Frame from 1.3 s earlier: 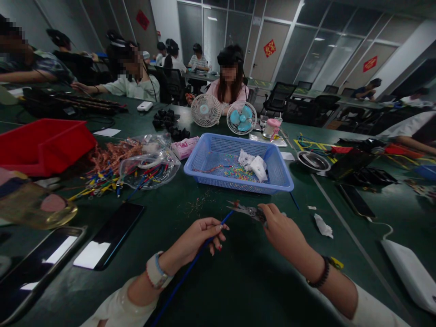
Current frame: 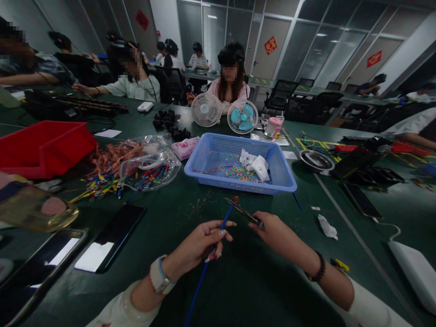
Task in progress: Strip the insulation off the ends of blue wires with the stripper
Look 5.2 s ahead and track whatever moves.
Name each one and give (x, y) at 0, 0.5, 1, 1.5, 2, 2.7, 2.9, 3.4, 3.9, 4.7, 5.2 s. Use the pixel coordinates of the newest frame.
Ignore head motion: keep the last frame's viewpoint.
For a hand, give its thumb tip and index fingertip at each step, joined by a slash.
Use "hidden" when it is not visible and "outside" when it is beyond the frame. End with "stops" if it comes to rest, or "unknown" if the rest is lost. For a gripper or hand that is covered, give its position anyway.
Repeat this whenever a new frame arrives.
blue wire: (210, 254) (208, 254) (203, 254) (201, 248) (209, 224) (209, 220) (211, 223) (214, 227) stops
grey-handled wire stripper: (256, 221) (255, 229) (255, 239) (258, 232) (265, 235) (293, 208) (278, 211) (273, 213) (271, 216) stops
left hand: (229, 232)/(232, 226) (228, 235)/(234, 232) (224, 231)/(230, 233) (223, 227)/(228, 224) (217, 220)/(221, 227) (215, 221)/(220, 224) (216, 225)/(221, 227) (218, 228)/(224, 229) (219, 230)/(224, 228) (220, 231)/(225, 229) (221, 231)/(224, 231)
right hand: (251, 224)/(251, 225) (249, 248)/(251, 246) (253, 252)/(249, 256) (251, 246)/(244, 240) (261, 247)/(252, 246) (290, 214)/(285, 197) (285, 218)/(279, 194) (282, 220)/(272, 197) (283, 223)/(271, 201) (280, 223)/(270, 213) (280, 220)/(272, 213)

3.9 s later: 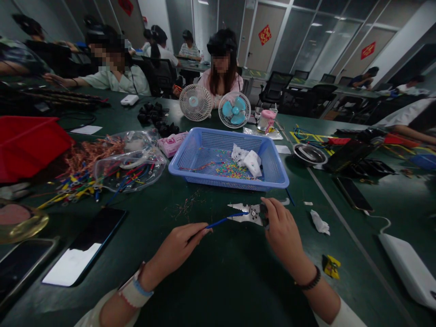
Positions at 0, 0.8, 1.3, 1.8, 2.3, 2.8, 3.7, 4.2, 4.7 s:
left hand: (205, 233)/(212, 230) (207, 234)/(213, 230) (207, 234)/(213, 233) (209, 236)/(215, 233) (208, 234)/(214, 230) (206, 233)/(212, 230) (208, 231)/(213, 239) stops
right hand: (274, 221)/(262, 199) (272, 221)/(261, 212) (272, 219)/(263, 212) (278, 218)/(261, 203) (278, 221)/(259, 199) (276, 218)/(262, 207) (279, 219)/(263, 204) stops

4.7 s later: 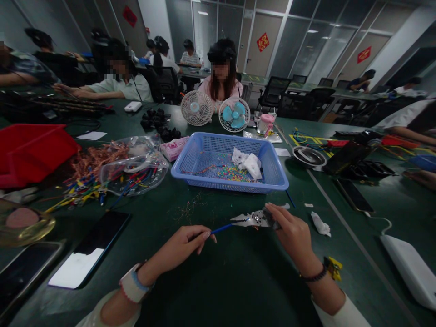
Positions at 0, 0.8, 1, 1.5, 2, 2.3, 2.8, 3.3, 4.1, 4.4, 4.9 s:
grey-handled wire stripper: (264, 218) (260, 219) (262, 221) (264, 219) (266, 224) (266, 221) (267, 224) (269, 222) (278, 217) (291, 192) (288, 174)
left hand: (210, 233)/(214, 240) (217, 241)/(216, 243) (216, 241)/(216, 245) (213, 238)/(215, 242) (213, 238)/(215, 244) (213, 237)/(214, 243) (213, 238)/(215, 245) (214, 238)/(215, 244) (214, 236)/(216, 243) (213, 234)/(215, 240) (207, 226)/(212, 233)
right hand: (282, 221)/(266, 207) (272, 225)/(262, 210) (275, 224)/(266, 216) (282, 226)/(264, 207) (282, 224)/(269, 215) (282, 225)/(265, 208) (284, 223)/(270, 215) (285, 223)/(271, 210) (294, 220)/(277, 205) (294, 196)/(285, 189) (282, 185)/(282, 188)

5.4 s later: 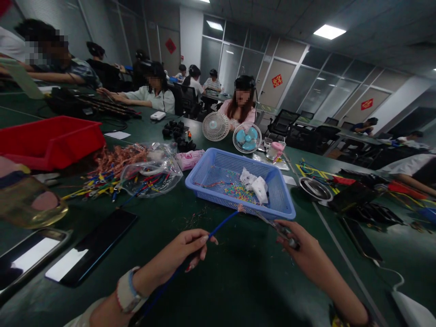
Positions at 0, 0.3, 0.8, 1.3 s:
blue wire: (197, 250) (198, 261) (201, 264) (204, 261)
grey-handled wire stripper: (283, 232) (279, 236) (277, 236) (274, 242)
left hand: (212, 238)/(215, 243) (214, 253)/(214, 255) (217, 262)/(215, 261) (219, 255)/(222, 263)
right hand: (282, 239)/(276, 223) (279, 242)/(272, 227) (287, 249)/(271, 225) (279, 248)/(270, 240)

